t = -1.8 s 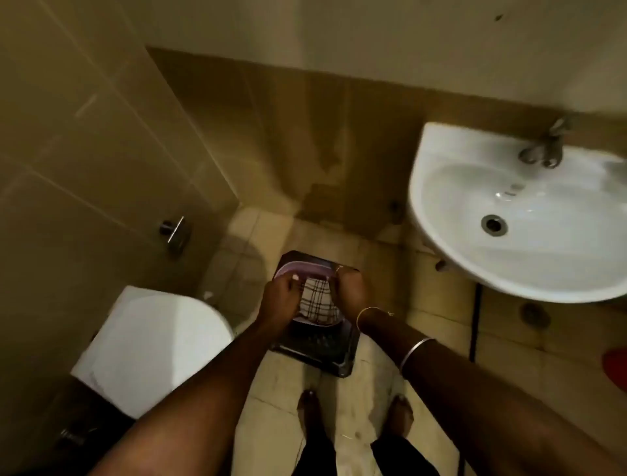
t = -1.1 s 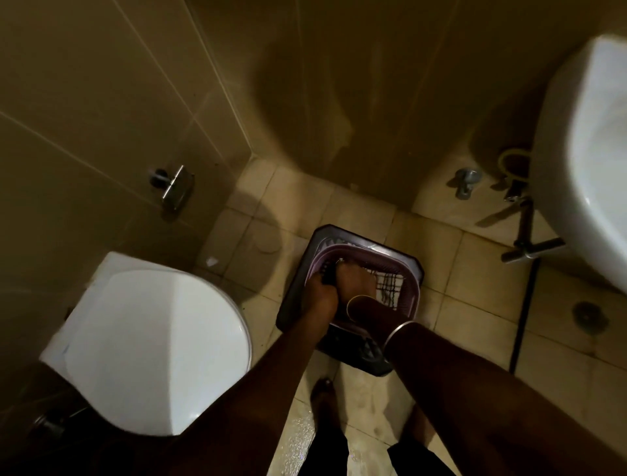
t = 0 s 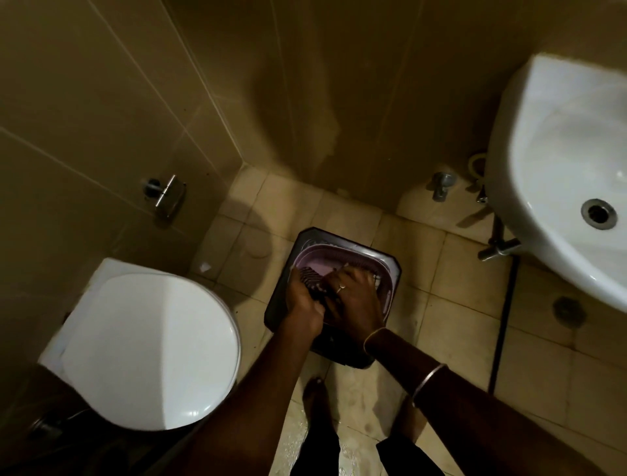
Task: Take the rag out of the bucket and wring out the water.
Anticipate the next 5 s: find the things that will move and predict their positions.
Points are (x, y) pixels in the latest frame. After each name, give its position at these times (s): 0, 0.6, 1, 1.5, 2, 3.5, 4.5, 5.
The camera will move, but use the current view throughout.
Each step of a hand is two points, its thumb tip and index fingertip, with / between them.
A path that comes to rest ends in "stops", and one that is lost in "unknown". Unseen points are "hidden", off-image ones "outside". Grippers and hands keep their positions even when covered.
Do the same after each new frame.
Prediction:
dark checkered rag: (313, 281) (355, 264) (468, 226) outside outside outside outside outside
left hand: (299, 268)/(323, 268) (353, 254)/(349, 250) (454, 193)/(473, 200) outside outside outside outside outside
right hand: (325, 291)/(325, 284) (396, 263)/(405, 251) (510, 229)/(498, 217) outside outside outside outside outside

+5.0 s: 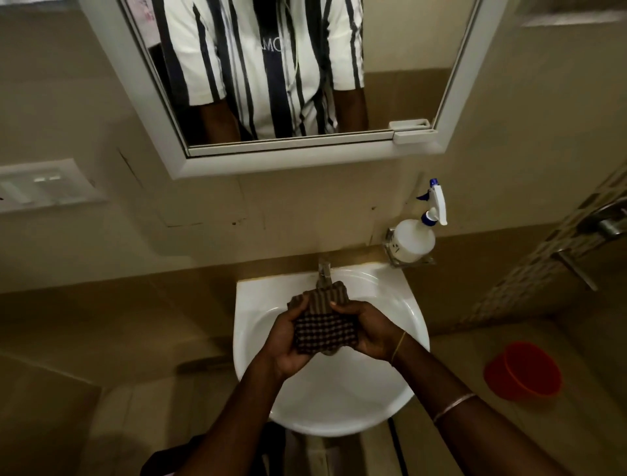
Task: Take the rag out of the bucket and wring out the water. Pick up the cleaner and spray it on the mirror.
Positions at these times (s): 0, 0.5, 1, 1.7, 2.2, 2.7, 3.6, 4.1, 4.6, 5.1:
dark checkered rag: (324, 320) (326, 309) (336, 298) (312, 283) (304, 283) (300, 280) (300, 282) (284, 297) (281, 291) (271, 252)
white spray bottle with blue nozzle: (415, 234) (415, 234) (411, 233) (375, 321) (335, 353) (352, 361) (345, 368) (326, 316) (274, 214) (247, 108)
left hand: (308, 299)/(330, 300) (309, 291)/(323, 292) (310, 277)/(339, 281) (275, 259)/(313, 265) (267, 256)/(308, 264) (261, 253)/(302, 260) (262, 258)/(303, 264) (269, 274)/(303, 276) (251, 254)/(284, 255) (255, 225)/(280, 221)
right hand: (332, 305)/(317, 307) (415, 235)/(444, 237) (405, 205)/(425, 188) (365, 303)/(360, 277) (324, 338)/(317, 321) (339, 349)/(334, 329) (333, 353)/(326, 331) (314, 280)/(301, 252) (247, 150)/(229, 103) outside

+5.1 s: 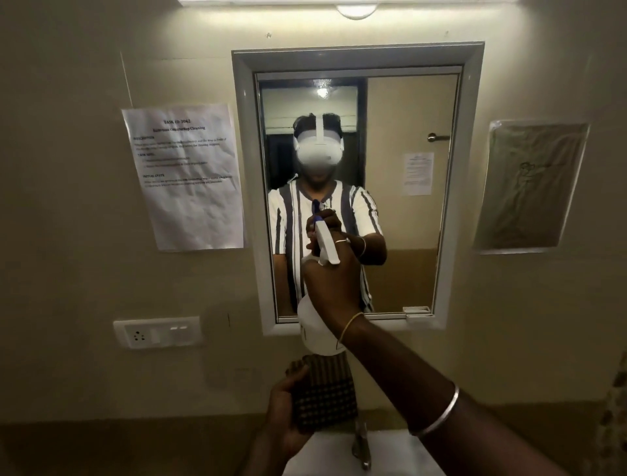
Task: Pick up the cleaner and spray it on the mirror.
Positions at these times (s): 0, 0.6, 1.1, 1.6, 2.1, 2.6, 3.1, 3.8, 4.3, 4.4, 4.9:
dark checkered rag: (324, 395) (274, 302) (252, 277) (262, 275) (279, 279) (275, 300) (261, 307) (285, 318) (263, 345) (259, 348) (264, 352)
white spray bottle with blue nozzle: (322, 304) (312, 252) (300, 244) (335, 241) (411, 244) (389, 299) (335, 306) (426, 325) (344, 388) (331, 393) (364, 391)
left hand: (315, 372)/(331, 371) (270, 289)/(287, 286) (240, 266)/(253, 259) (248, 268)/(258, 259) (264, 272)/(278, 262) (259, 293)/(271, 279) (246, 299)/(262, 287) (271, 308)/(283, 295) (248, 335)/(260, 323) (245, 340)/(258, 327) (253, 341)/(266, 331)
right hand: (310, 255)/(307, 243) (305, 219)/(309, 195) (297, 197)/(297, 179) (319, 188)/(331, 173) (407, 186)/(425, 164) (378, 249)/(383, 225) (318, 253)/(319, 230) (425, 275)/(436, 261) (334, 355)/(333, 324) (322, 361)/(319, 336) (360, 358)/(359, 335)

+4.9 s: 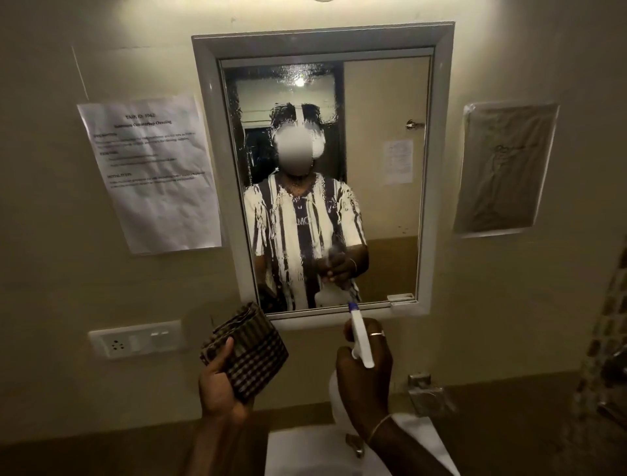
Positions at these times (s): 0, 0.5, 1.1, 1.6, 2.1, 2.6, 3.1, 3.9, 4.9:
dark checkered rag: (248, 351) (269, 344) (257, 363) (238, 388) (245, 447) outside outside outside outside
white spray bottle with blue nozzle: (351, 383) (395, 383) (359, 404) (307, 424) outside outside outside outside outside
left hand: (236, 341)/(249, 330) (254, 333)/(269, 321) (248, 350)/(263, 342) (225, 377)/(241, 367) (234, 438)/(253, 426) outside outside outside outside
right hand: (346, 349)/(343, 326) (394, 343)/(398, 329) (356, 385)/(353, 364) (301, 406)/(290, 379) outside/(307, 474) outside outside outside outside

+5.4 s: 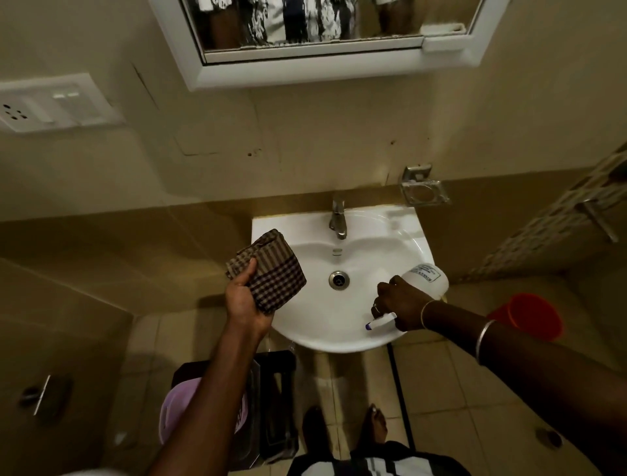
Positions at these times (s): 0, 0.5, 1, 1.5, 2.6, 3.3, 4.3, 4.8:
dark checkered rag: (269, 271) (281, 269) (294, 263) (328, 254) (320, 251) (288, 261) (293, 266) (299, 266)
white spray bottle with blue nozzle: (416, 289) (454, 273) (473, 260) (460, 257) (412, 273) (373, 298) (395, 352) (411, 355)
left hand: (257, 262)/(269, 255) (269, 260)/(279, 253) (282, 254)/(290, 249) (318, 246)/(327, 240) (310, 243)/(315, 238) (275, 254)/(283, 247) (284, 256)/(291, 250) (289, 256)/(297, 250)
right hand: (399, 320)/(375, 313) (425, 299)/(407, 295) (437, 276)/(420, 273) (424, 271)/(405, 262) (387, 246)/(381, 230) (357, 274)/(358, 267) (375, 314)/(373, 306) (397, 315)/(401, 309)

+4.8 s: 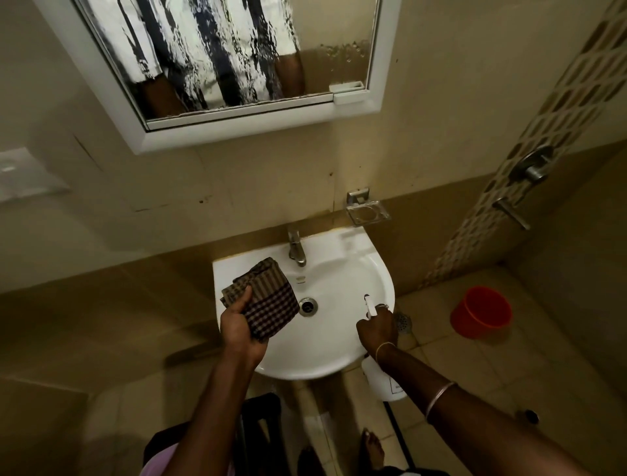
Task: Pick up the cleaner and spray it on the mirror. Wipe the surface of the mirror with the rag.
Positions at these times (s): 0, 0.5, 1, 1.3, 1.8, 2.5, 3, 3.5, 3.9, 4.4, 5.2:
dark checkered rag: (264, 298) (259, 302) (256, 300) (271, 293) (299, 270) (309, 250) (315, 248) (309, 230) (295, 215) (235, 155) hidden
white spray bottle with blue nozzle: (381, 361) (358, 384) (330, 344) (333, 323) (368, 223) (369, 192) stops
left hand: (252, 291)/(260, 284) (248, 294)/(257, 287) (246, 292)/(255, 286) (262, 286)/(269, 280) (286, 263)/(298, 257) (299, 240)/(307, 236) (307, 239)/(312, 236) (297, 219)/(310, 217) (286, 193)/(298, 196) (183, 110)/(185, 108) outside
right hand: (364, 327)/(366, 321) (330, 358)/(328, 351) (317, 324)/(307, 309) (320, 303)/(317, 288) (359, 192)/(361, 184) (367, 157)/(369, 153) (357, 163)/(372, 151) (331, 207)/(327, 209) (294, 218)/(279, 208) (237, 148)/(214, 141) unknown

